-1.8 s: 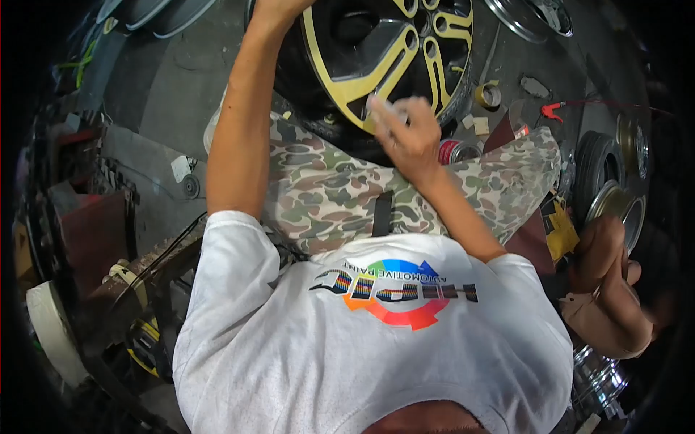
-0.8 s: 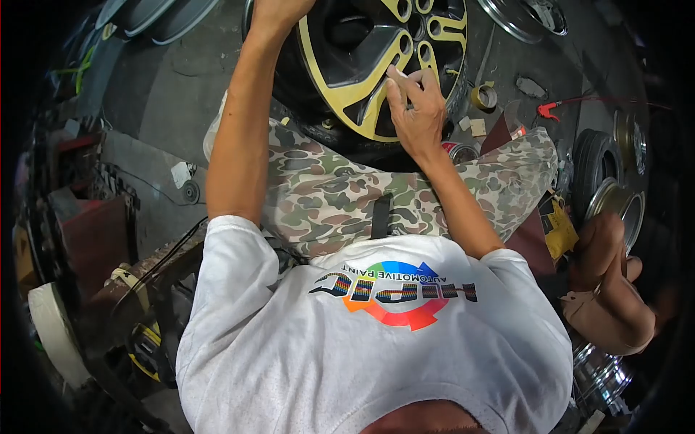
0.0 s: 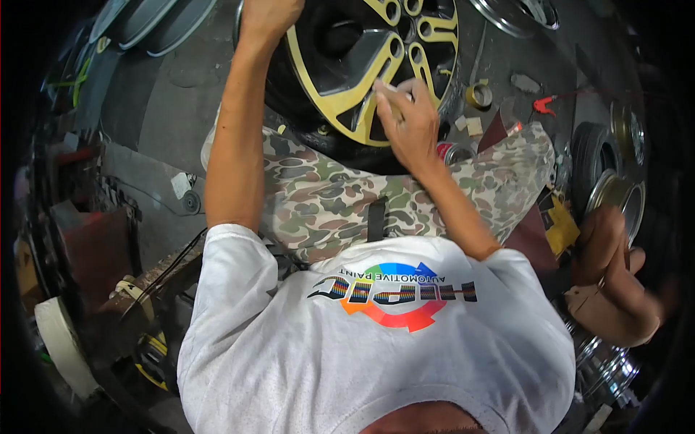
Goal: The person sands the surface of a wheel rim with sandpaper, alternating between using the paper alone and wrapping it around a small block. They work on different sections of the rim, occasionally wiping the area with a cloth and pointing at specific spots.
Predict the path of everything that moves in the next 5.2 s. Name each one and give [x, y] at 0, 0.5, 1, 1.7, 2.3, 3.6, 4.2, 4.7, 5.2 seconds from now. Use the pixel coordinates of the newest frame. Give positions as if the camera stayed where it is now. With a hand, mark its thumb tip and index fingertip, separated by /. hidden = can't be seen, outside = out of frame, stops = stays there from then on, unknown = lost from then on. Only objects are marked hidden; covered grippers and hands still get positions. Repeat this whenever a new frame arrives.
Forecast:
black wheel rim with yellow masked spokes: [369, 53] [376, 49] [376, 50] [375, 50] [372, 51] [366, 50] [369, 50] [384, 47] [384, 47]
folded tan sandpaper: [392, 98] [398, 85] [391, 101] [404, 75] [380, 113] [371, 132] [371, 132] [441, 90] [448, 74]
left hand: outside outside outside outside outside outside outside outside [388, 126]/[383, 97]
right hand: [381, 98]/[382, 84] [383, 89]/[386, 78] [376, 106]/[379, 92] [391, 80]/[394, 68] [373, 119]/[369, 101] [362, 143]/[355, 123] [361, 142]/[355, 122] [434, 89]/[440, 91] [442, 74]/[445, 79]

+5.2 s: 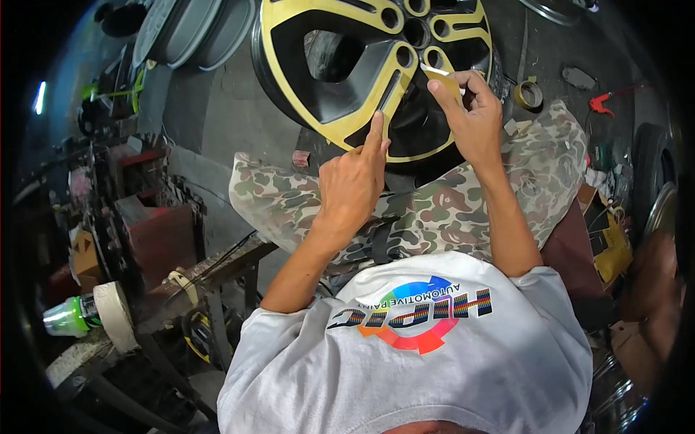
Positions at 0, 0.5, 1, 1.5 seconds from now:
folded tan sandpaper: [443, 82] [458, 62] [441, 75] [448, 90]
left hand: [384, 148]/[377, 118] [450, 166]/[444, 158] [408, 157]/[394, 134] [421, 115]/[407, 105]
right hand: [433, 84]/[444, 87] [453, 67]/[455, 68] [443, 79]/[451, 78] [443, 84]/[444, 86]

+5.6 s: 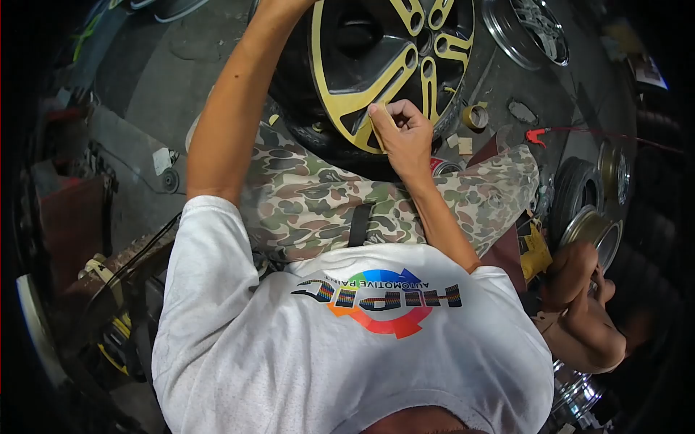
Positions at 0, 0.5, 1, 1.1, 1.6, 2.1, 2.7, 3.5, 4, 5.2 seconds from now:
black wheel rim with yellow masked spokes: [382, 59] [383, 60] [383, 61] [383, 60] [382, 59] [395, 59] [388, 58] [391, 59] [402, 46] [412, 45]
folded tan sandpaper: [379, 128] [380, 126] [382, 123] [384, 121] [396, 107] [374, 134] [370, 132] [377, 125] [458, 96] [418, 119]

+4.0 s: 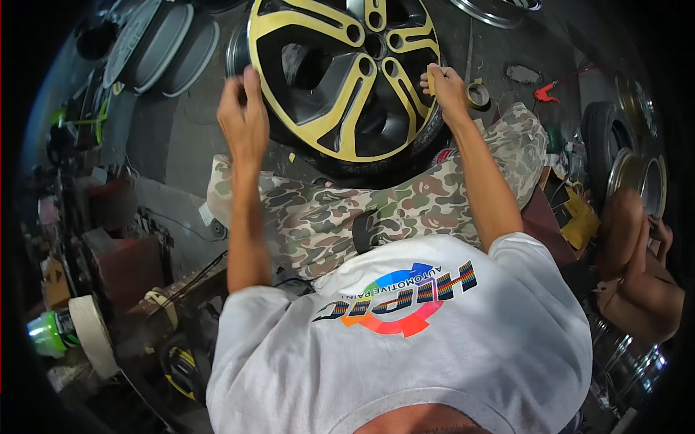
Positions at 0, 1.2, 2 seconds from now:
folded tan sandpaper: [432, 82] [395, 120] [432, 88]
left hand: [253, 71]/[257, 87] [264, 1]/[247, 31] outside
right hand: [428, 64]/[425, 70] [397, 98]/[386, 105] [419, 91]/[423, 86]

